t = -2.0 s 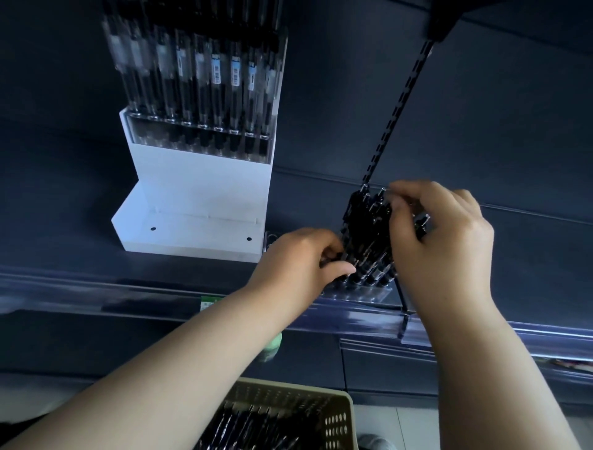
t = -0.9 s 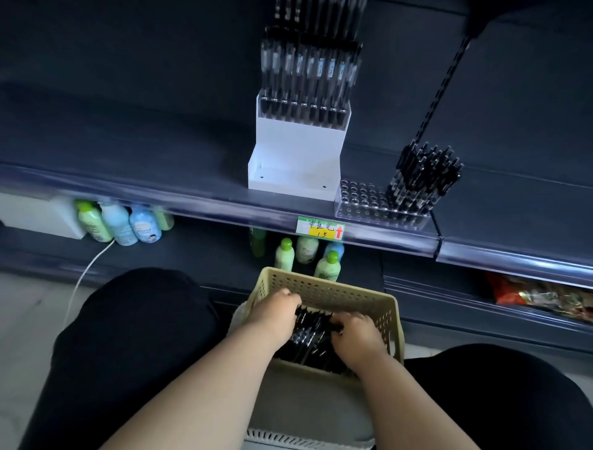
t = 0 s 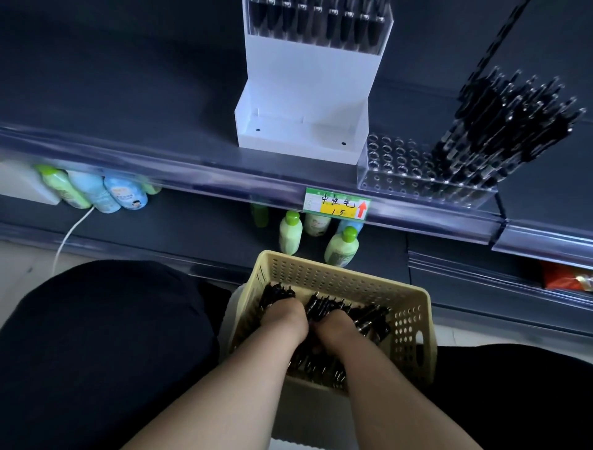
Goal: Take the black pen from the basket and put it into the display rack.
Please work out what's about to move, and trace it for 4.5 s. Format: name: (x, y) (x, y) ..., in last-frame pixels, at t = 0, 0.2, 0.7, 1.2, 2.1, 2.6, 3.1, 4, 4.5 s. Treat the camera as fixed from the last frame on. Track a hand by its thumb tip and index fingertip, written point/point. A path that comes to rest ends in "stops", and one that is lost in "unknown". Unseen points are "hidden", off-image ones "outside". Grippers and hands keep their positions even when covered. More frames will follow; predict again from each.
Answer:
black retractable pen: hidden hidden (314, 291) (344, 253) (374, 80) (372, 77) (370, 77) (456, 102) (453, 122)
black retractable pen: hidden hidden (326, 293) (390, 265) (481, 75) (459, 95) (456, 95) hidden hidden
left hand: (288, 319)/(287, 317) (284, 319)/(284, 315) (310, 297)/(313, 277) (351, 261)/(348, 239) (382, 97)/(378, 47) (382, 91)/(382, 52) (382, 90)/(378, 57) (450, 116)/(455, 86) (455, 134)/(447, 124)
right hand: (306, 323)/(312, 339) (306, 330)/(309, 344) (316, 293)/(316, 292) (408, 254)/(416, 240) (495, 41)/(504, 20) (482, 60)/(491, 32) (511, 60)/(472, 57) (534, 58)/(491, 52) (538, 66)/(494, 58)

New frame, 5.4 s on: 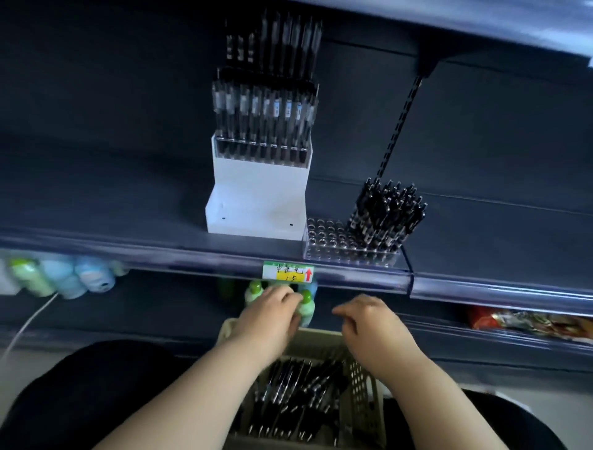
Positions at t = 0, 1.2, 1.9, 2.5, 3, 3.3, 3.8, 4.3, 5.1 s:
black retractable pen: hidden hidden (261, 345) (284, 322) (319, 250) (337, 180) (331, 186) (318, 188) (332, 196)
black retractable pen: hidden hidden (310, 352) (335, 319) (365, 244) (405, 159) (374, 191) (368, 198) (366, 205)
left hand: (300, 309)/(304, 289) (259, 382)/(264, 379) (261, 349)/(255, 339) (284, 321)/(277, 307) (322, 258)/(320, 250) (341, 194)/(341, 182) (337, 195)/(338, 189) (326, 196)/(327, 190) (339, 206)/(338, 201)
right hand: (345, 314)/(328, 302) (302, 387)/(298, 373) (310, 353)/(310, 348) (317, 321)/(325, 346) (368, 234)/(368, 241) (396, 154)/(431, 127) (378, 167)/(381, 173) (364, 180)/(369, 180) (379, 189)/(374, 185)

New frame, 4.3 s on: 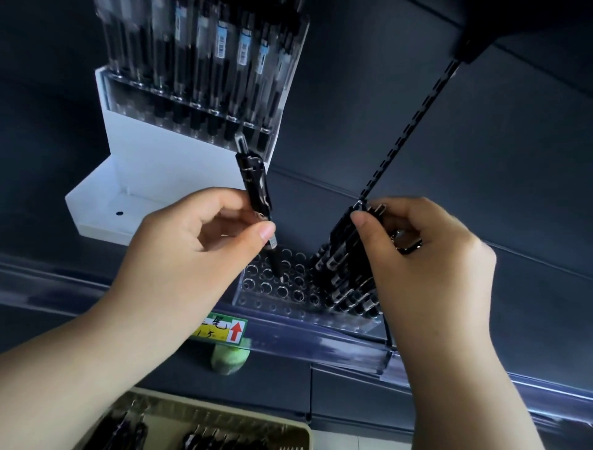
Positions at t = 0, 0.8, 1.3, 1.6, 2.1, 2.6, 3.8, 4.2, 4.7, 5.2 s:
black retractable pen: (260, 209) (287, 228) (306, 243) (307, 239) (344, 258) (346, 274) hidden hidden hidden hidden
left hand: (274, 228)/(277, 217) (297, 250)/(297, 239) (318, 262)/(318, 249) (319, 258)/(318, 242) (338, 278)/(348, 258) (333, 291)/(333, 281) (155, 404)/(169, 382) outside (130, 428)/(134, 423) (142, 441)/(138, 437)
right hand: (352, 208)/(361, 209) (373, 227)/(365, 218) (383, 240)/(359, 228) (375, 237)/(353, 224) (389, 237)/(366, 221) (399, 230)/(375, 214) (259, 409)/(251, 392) outside outside/(195, 429) (161, 445)/(182, 426)

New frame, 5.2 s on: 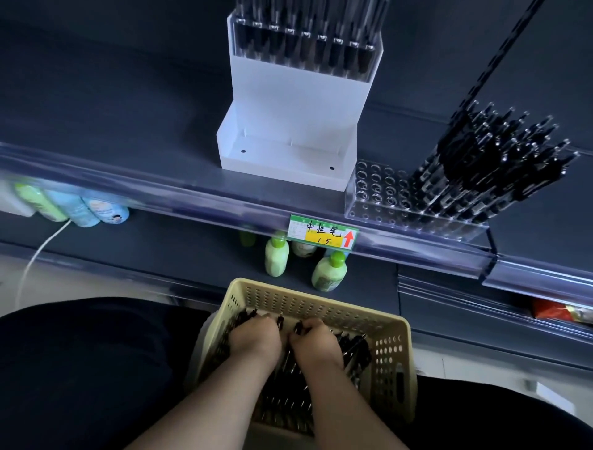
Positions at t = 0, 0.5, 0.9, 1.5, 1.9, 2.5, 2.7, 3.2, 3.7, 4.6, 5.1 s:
black retractable pen: (279, 336) (264, 349) (283, 332) (332, 261) (365, 159) (367, 135) (368, 142) (365, 145) (365, 145) (431, 111) (431, 148)
black retractable pen: (293, 344) (276, 351) (296, 336) (379, 268) (472, 123) (455, 107) (448, 115) (435, 126) (440, 124) (440, 124) hidden
left hand: (274, 328)/(270, 327) (273, 338)/(269, 340) (286, 328)/(281, 316) (339, 256)/(336, 243) (374, 154)/(372, 134) (378, 119)/(367, 109) (373, 130)/(368, 118) (371, 133)/(366, 119) (372, 136)/(367, 120) (444, 109)/(452, 83) (445, 142)/(445, 125)
right hand: (289, 331)/(300, 323) (276, 329)/(278, 326) (301, 313)/(301, 304) (394, 239)/(400, 233) (489, 92)/(501, 84) (470, 72)/(479, 62) (460, 79)/(468, 64) (451, 104)/(463, 78) (467, 109)/(444, 105) (492, 105)/(455, 97) (511, 112)/(479, 99)

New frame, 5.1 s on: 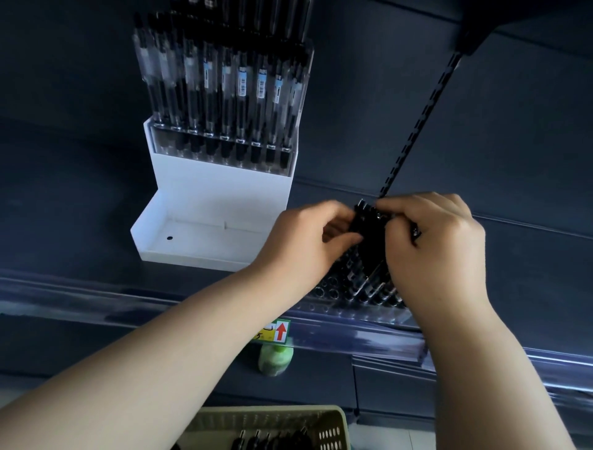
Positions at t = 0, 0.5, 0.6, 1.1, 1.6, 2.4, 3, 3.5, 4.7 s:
black retractable pen: hidden hidden hidden hidden hidden hidden outside (231, 429) (293, 251)
black retractable pen: hidden hidden hidden hidden hidden hidden outside outside (344, 239)
left hand: (358, 236)/(357, 220) (343, 254)/(334, 241) (334, 254)/(323, 235) (245, 397)/(247, 363) outside (234, 443)/(232, 429) (241, 443)/(237, 427) (233, 418)/(233, 387) (278, 233)/(281, 211)
right hand: (405, 217)/(379, 202) (418, 216)/(386, 200) (414, 228)/(382, 212) (310, 417)/(288, 395) outside (270, 445)/(294, 446) outside/(290, 427) (277, 430)/(268, 441) (361, 221)/(368, 197)

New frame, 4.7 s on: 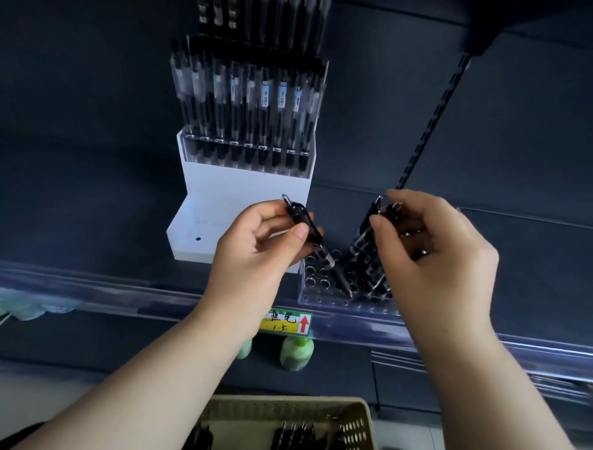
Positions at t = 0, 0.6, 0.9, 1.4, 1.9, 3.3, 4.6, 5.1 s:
black retractable pen: (318, 246) (317, 256) (311, 252) (306, 250) (307, 251) (373, 258) hidden hidden
black retractable pen: (364, 234) (378, 237) (375, 235) (370, 240) (369, 243) hidden hidden hidden
left hand: (303, 229)/(306, 210) (310, 246)/(307, 223) (304, 243)/(302, 222) (299, 237)/(296, 220) (300, 237)/(297, 219) (374, 251)/(372, 236) outside/(241, 443) outside/(260, 439)
right hand: (379, 217)/(385, 195) (393, 208)/(400, 189) (384, 205)/(390, 186) (376, 215)/(385, 198) (392, 217)/(389, 209) (402, 217)/(395, 211) outside outside

